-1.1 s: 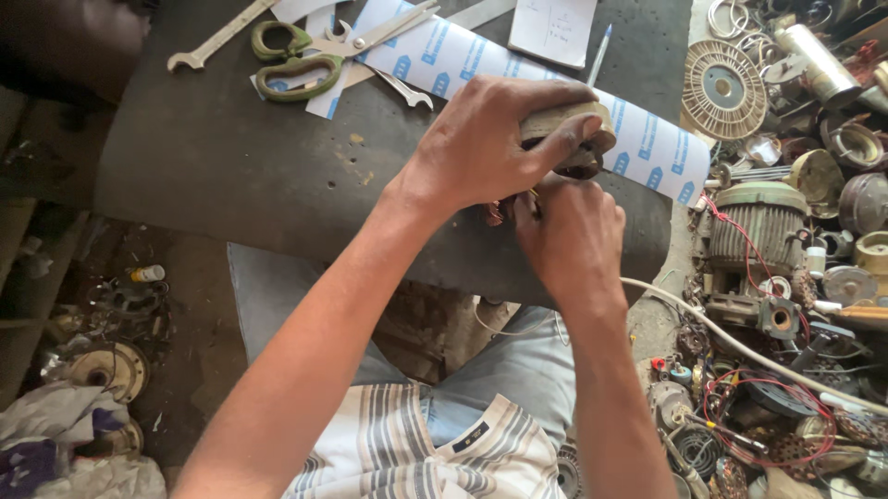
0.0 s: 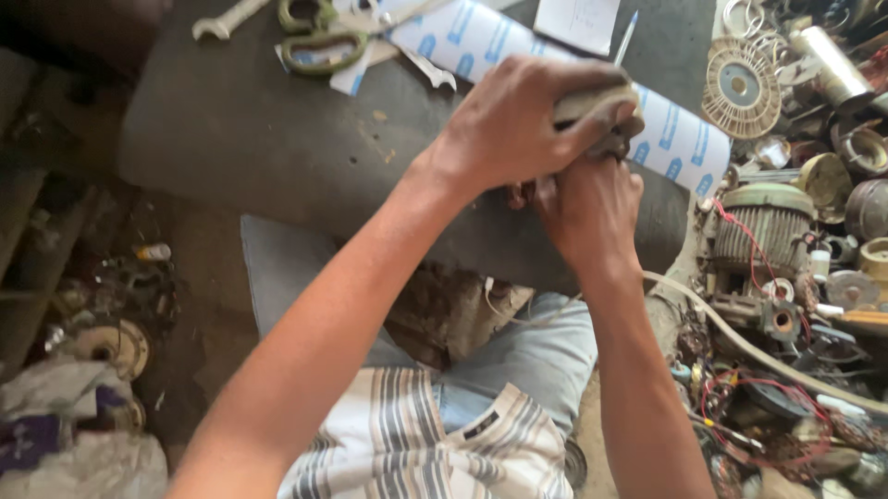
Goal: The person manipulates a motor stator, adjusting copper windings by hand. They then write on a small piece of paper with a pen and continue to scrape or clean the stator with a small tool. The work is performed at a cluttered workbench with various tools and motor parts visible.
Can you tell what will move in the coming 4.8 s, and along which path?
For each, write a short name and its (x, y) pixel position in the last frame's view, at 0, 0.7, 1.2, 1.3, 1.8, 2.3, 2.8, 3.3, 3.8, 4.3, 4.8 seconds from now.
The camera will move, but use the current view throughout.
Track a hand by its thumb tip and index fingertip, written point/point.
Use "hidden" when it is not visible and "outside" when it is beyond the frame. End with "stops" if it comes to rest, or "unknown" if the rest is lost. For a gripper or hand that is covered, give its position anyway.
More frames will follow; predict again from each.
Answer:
motor stator with copper windings: (586, 128) (580, 120) (573, 92) (578, 93) (578, 99) (584, 102) (587, 126) stops
small yellow-handled hand tool: hidden hidden (532, 159) (534, 157) (548, 160) (551, 167) (569, 216) (557, 217) (554, 218) (532, 221) (558, 220)
left hand: (623, 113)/(624, 78) (608, 105)/(610, 67) (596, 52)/(596, 38) (599, 53)/(600, 37) (605, 64)/(602, 42) (610, 71)/(613, 49) (616, 93)/(616, 80) (608, 98)/(617, 77) (602, 97)/(613, 75) (600, 91)/(609, 73) (596, 106)/(607, 84)
right hand: (543, 172)/(555, 171) (549, 189)/(553, 182) (548, 180)/(529, 148) (548, 174)/(524, 142) (546, 174)/(539, 141) (546, 176)/(548, 155) (556, 218)/(565, 179) (548, 211)/(549, 183) (544, 213)/(548, 182) (524, 217)/(543, 179) (547, 211)/(560, 184)

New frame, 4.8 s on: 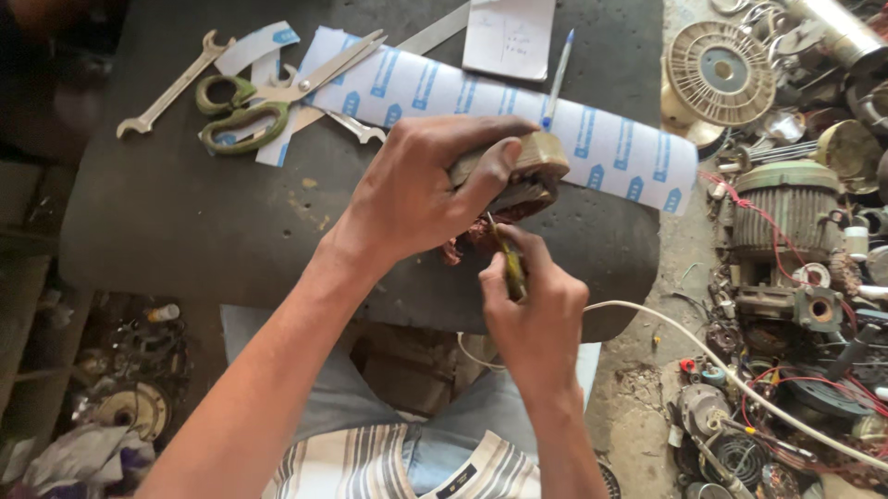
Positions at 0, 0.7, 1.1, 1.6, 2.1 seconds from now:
left hand: (511, 153)/(524, 125) (509, 161)/(522, 141) stops
right hand: (496, 255)/(506, 225) (487, 264)/(489, 241) stops

